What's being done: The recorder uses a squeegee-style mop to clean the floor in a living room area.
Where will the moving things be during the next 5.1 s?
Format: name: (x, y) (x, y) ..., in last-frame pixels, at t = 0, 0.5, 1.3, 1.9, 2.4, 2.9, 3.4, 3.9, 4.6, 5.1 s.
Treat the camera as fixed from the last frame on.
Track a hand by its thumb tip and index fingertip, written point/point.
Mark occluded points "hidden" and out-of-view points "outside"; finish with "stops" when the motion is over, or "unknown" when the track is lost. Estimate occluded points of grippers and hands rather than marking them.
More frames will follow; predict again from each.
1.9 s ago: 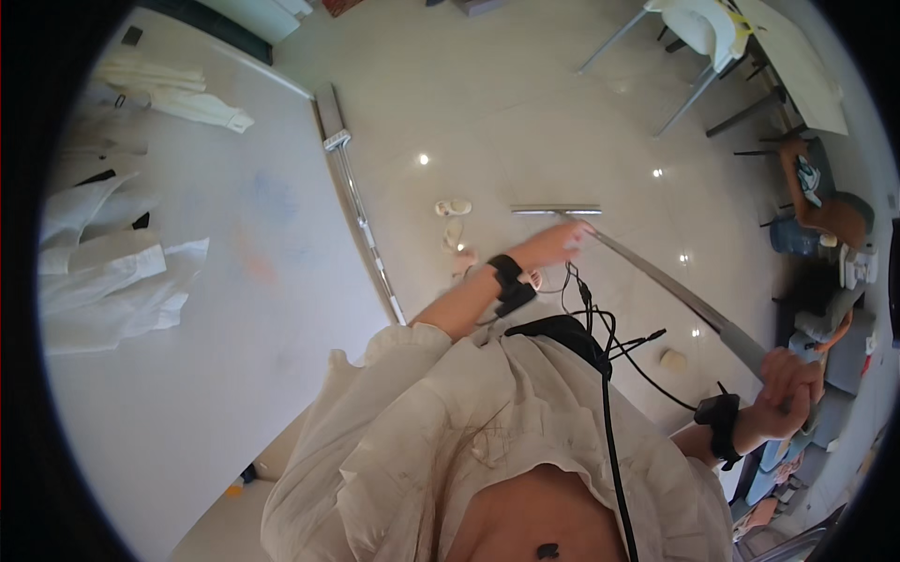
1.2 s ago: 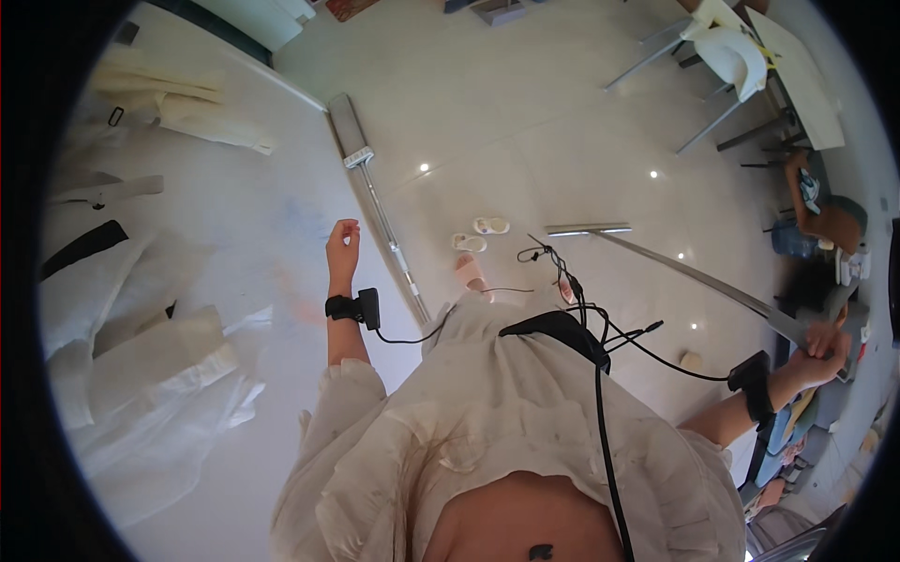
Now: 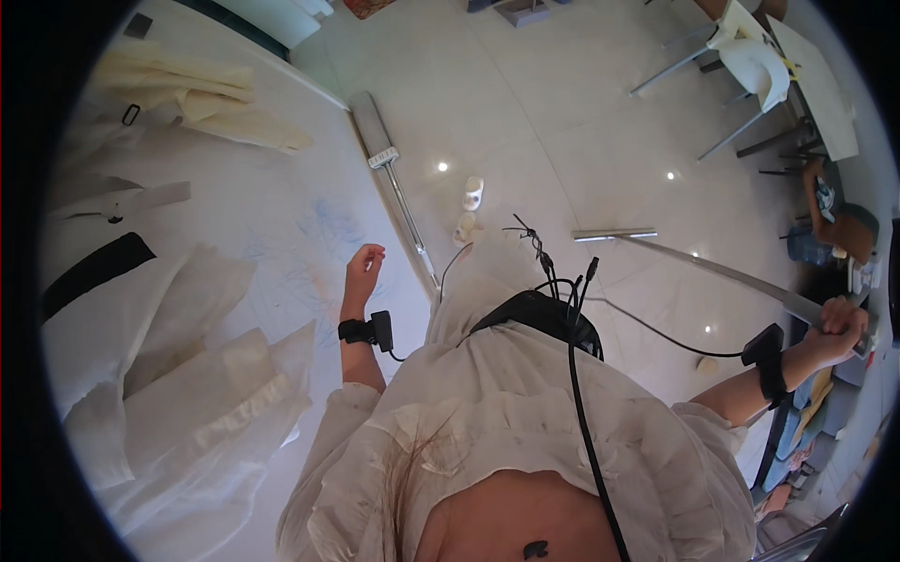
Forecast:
gray long-handled squeegee mop: (710, 266) (707, 260) (587, 284) (566, 343) (533, 327) (507, 294) (591, 293) (592, 332) (604, 318) (688, 333)
left hand: (379, 255)/(381, 253) (387, 248)/(390, 244) (449, 252)/(453, 248) (529, 289)/(546, 298) (510, 299)/(513, 303) (490, 275)/(492, 279) (574, 262)/(577, 271) (570, 305)/(571, 313) (558, 282)/(554, 287) (636, 286)/(633, 290)
right hand: (856, 311)/(846, 326) (855, 296)/(846, 306) (823, 431)/(801, 438) (710, 445)/(701, 424) (643, 383)/(651, 361) (601, 320)/(612, 310) (744, 348)/(739, 355) (734, 414)/(731, 415) (725, 380)/(718, 373) (786, 399)/(773, 398)

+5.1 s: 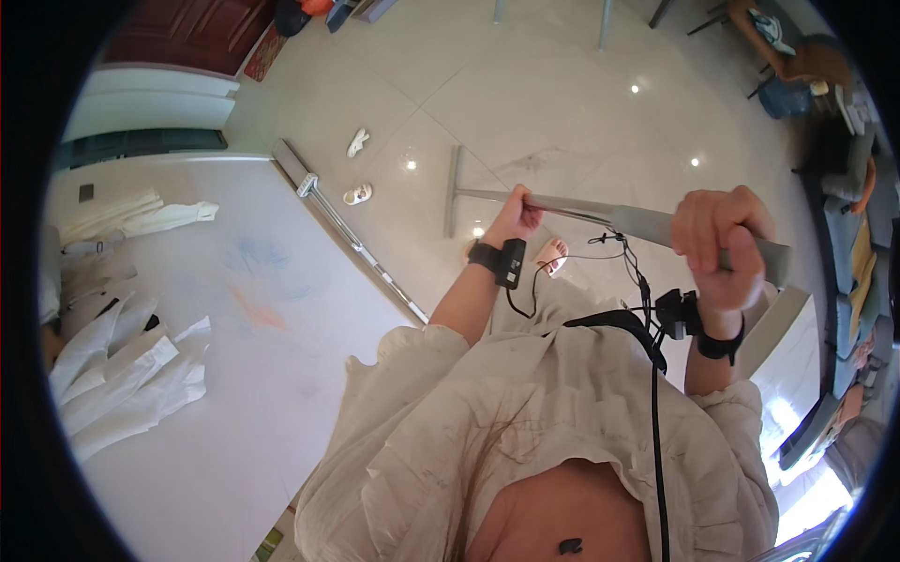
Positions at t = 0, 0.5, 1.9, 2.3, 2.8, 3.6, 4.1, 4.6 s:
gray long-handled squeegee mop: (562, 207) (622, 211) (581, 257) (566, 270) (507, 292) (574, 270) (670, 232) (716, 250)
left hand: (529, 188)/(525, 194) (579, 185)/(576, 194) (576, 223)/(578, 244) (547, 233)/(546, 245) (485, 264)/(486, 268) (541, 237)/(541, 250) (636, 202)/(634, 219) (682, 218)/(679, 231)
right hand: (746, 229)/(724, 244) (838, 290)/(818, 295) (728, 426)/(720, 418) (743, 444)/(742, 422) (644, 334)/(635, 315) (724, 307)/(715, 301) (847, 281)/(835, 273) (869, 369)/(863, 355)

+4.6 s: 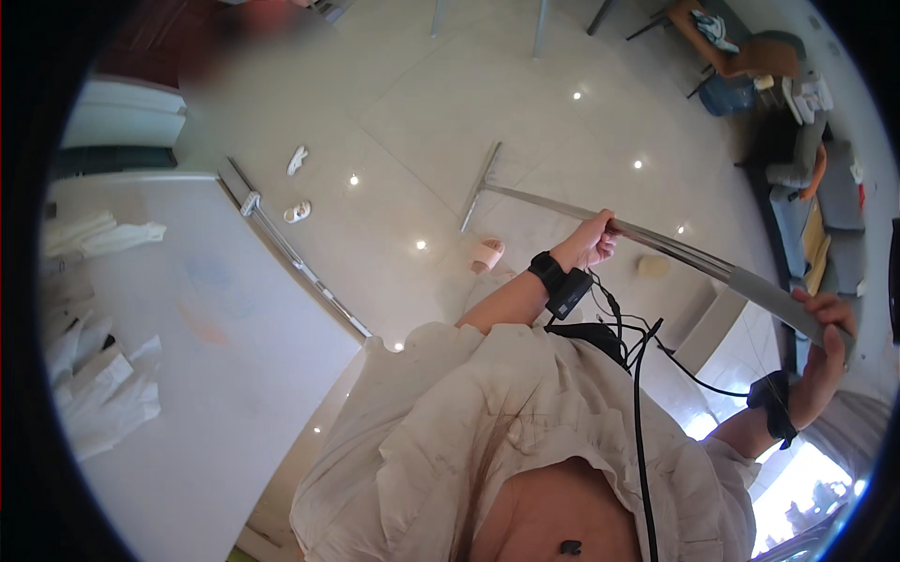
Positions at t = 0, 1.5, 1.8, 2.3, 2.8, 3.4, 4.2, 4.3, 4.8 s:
gray long-handled squeegee mop: (644, 236) (619, 270) (579, 251) (609, 291) (643, 302) (632, 263) (584, 343) (577, 367) (578, 414)
left hand: (613, 211)/(610, 225) (584, 249)/(574, 260) (541, 217)/(530, 222) (577, 265)/(564, 270) (614, 260)/(604, 268) (612, 239)/(608, 244) (563, 303)/(555, 309) (557, 319)/(549, 324) (562, 343)/(555, 347)
right hand: (830, 328)/(821, 316) (731, 421)/(725, 416) (667, 363)/(669, 363) (704, 425)/(694, 428) (702, 445)/(700, 442) (656, 377)/(672, 378) (590, 513)/(619, 489) (580, 526)/(609, 515) (589, 550)/(599, 543)

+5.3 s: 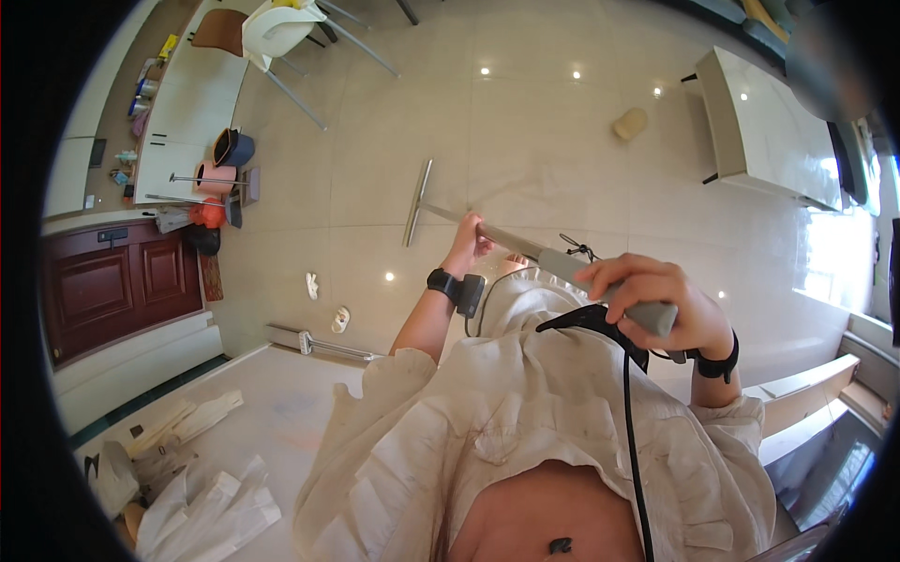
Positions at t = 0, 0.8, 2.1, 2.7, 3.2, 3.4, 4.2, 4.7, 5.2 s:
gray long-handled squeegee mop: (503, 239) (574, 212) (577, 227) (594, 309) (615, 383) (630, 390) (629, 313) (593, 354) (598, 394)
left hand: (479, 218)/(482, 224) (569, 208)/(564, 214) (578, 210)/(576, 212) (588, 276)/(584, 281) (602, 325)/(599, 330) (610, 326)/(609, 329) (628, 269)/(630, 272) (593, 314)/(591, 319) (598, 342)/(593, 347)
right hand: (620, 329)/(615, 323) (757, 251)/(746, 285) (578, 347)/(611, 342) (614, 500)/(638, 450) (629, 548)/(642, 508) (643, 546)/(656, 518) (605, 429)/(632, 422) (550, 516)/(598, 484) (557, 556)/(589, 535)

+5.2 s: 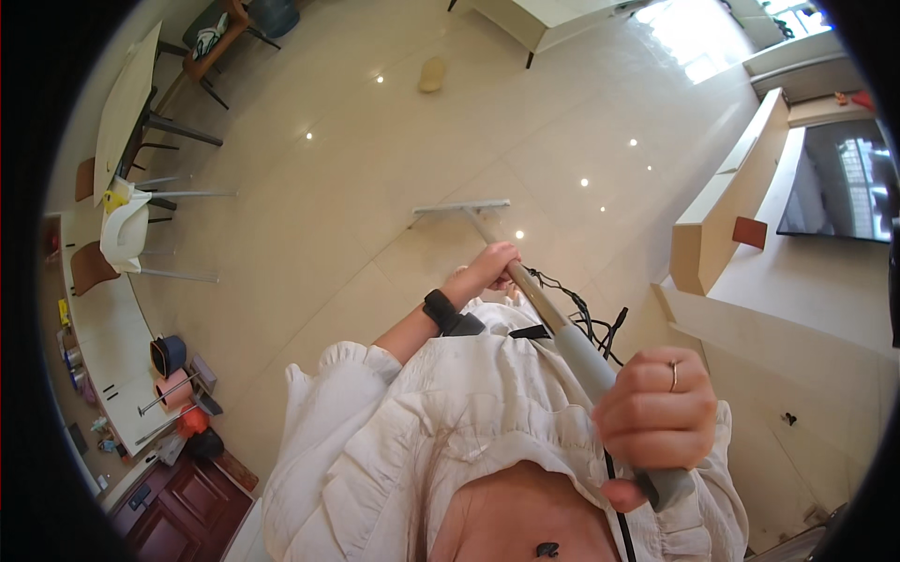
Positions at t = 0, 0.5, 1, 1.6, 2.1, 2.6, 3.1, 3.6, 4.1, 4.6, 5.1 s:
gray long-handled squeegee mop: (529, 287) (616, 266) (616, 298) (530, 393) (524, 403) (485, 328) (533, 347) (614, 376) (653, 405) (586, 421) (515, 387)
left hand: (517, 251)/(519, 259) (595, 233)/(596, 237) (579, 248)/(585, 263) (513, 320)/(519, 329) (503, 314)/(504, 314) (462, 271)/(457, 272) (502, 289)/(499, 290) (578, 320)/(571, 321) (606, 349)/(601, 348) (524, 366)/(531, 367) (476, 337)/(484, 342)
right hand: (584, 481)/(615, 427) (638, 408)/(664, 390) (666, 448)/(674, 429) (577, 560)/(565, 552) outside/(635, 558) (595, 420)/(602, 419) (645, 437)/(650, 431) (706, 453)/(713, 453) (738, 478)/(743, 466) (729, 474)/(721, 453) (639, 426)/(636, 420)

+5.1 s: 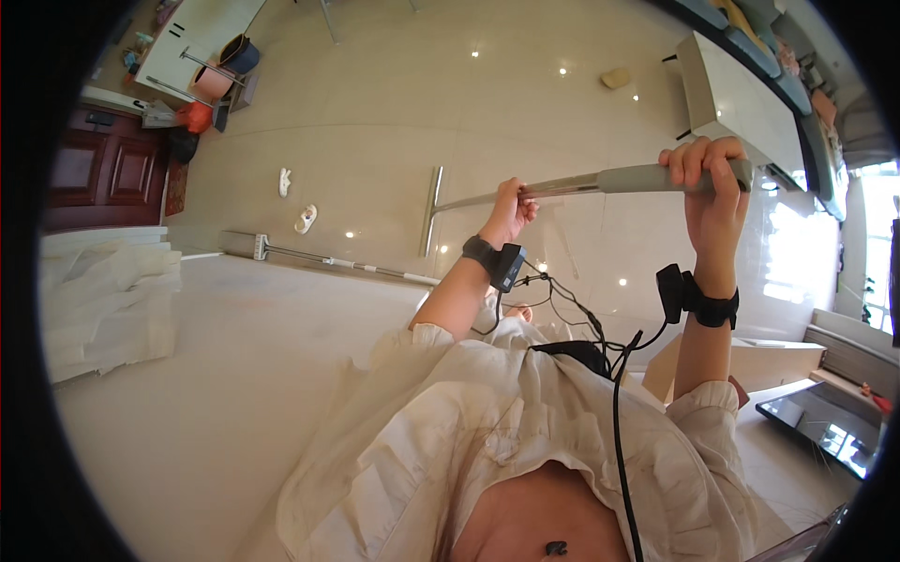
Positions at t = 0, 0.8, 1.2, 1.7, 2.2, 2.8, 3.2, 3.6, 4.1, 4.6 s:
gray long-handled squeegee mop: (551, 187) (650, 235) (631, 263) (596, 337) (603, 411) (605, 443) (612, 361) (603, 359) (598, 440) (584, 489)
left hand: (522, 181)/(523, 191) (627, 222)/(622, 228) (604, 229)/(597, 239) (576, 285)/(573, 293) (584, 353)/(578, 357) (585, 384)/(577, 390) (601, 302)/(597, 309) (596, 307)/(591, 312) (587, 386)/(581, 390) (573, 427)/(567, 430)
right hand: (715, 157)/(708, 165) (821, 266)/(819, 263) (749, 360)/(742, 354) (637, 454)/(654, 459) (625, 522)/(643, 523) outside (619, 480)/(635, 488) (607, 470)/(619, 480) outside/(613, 558) outside

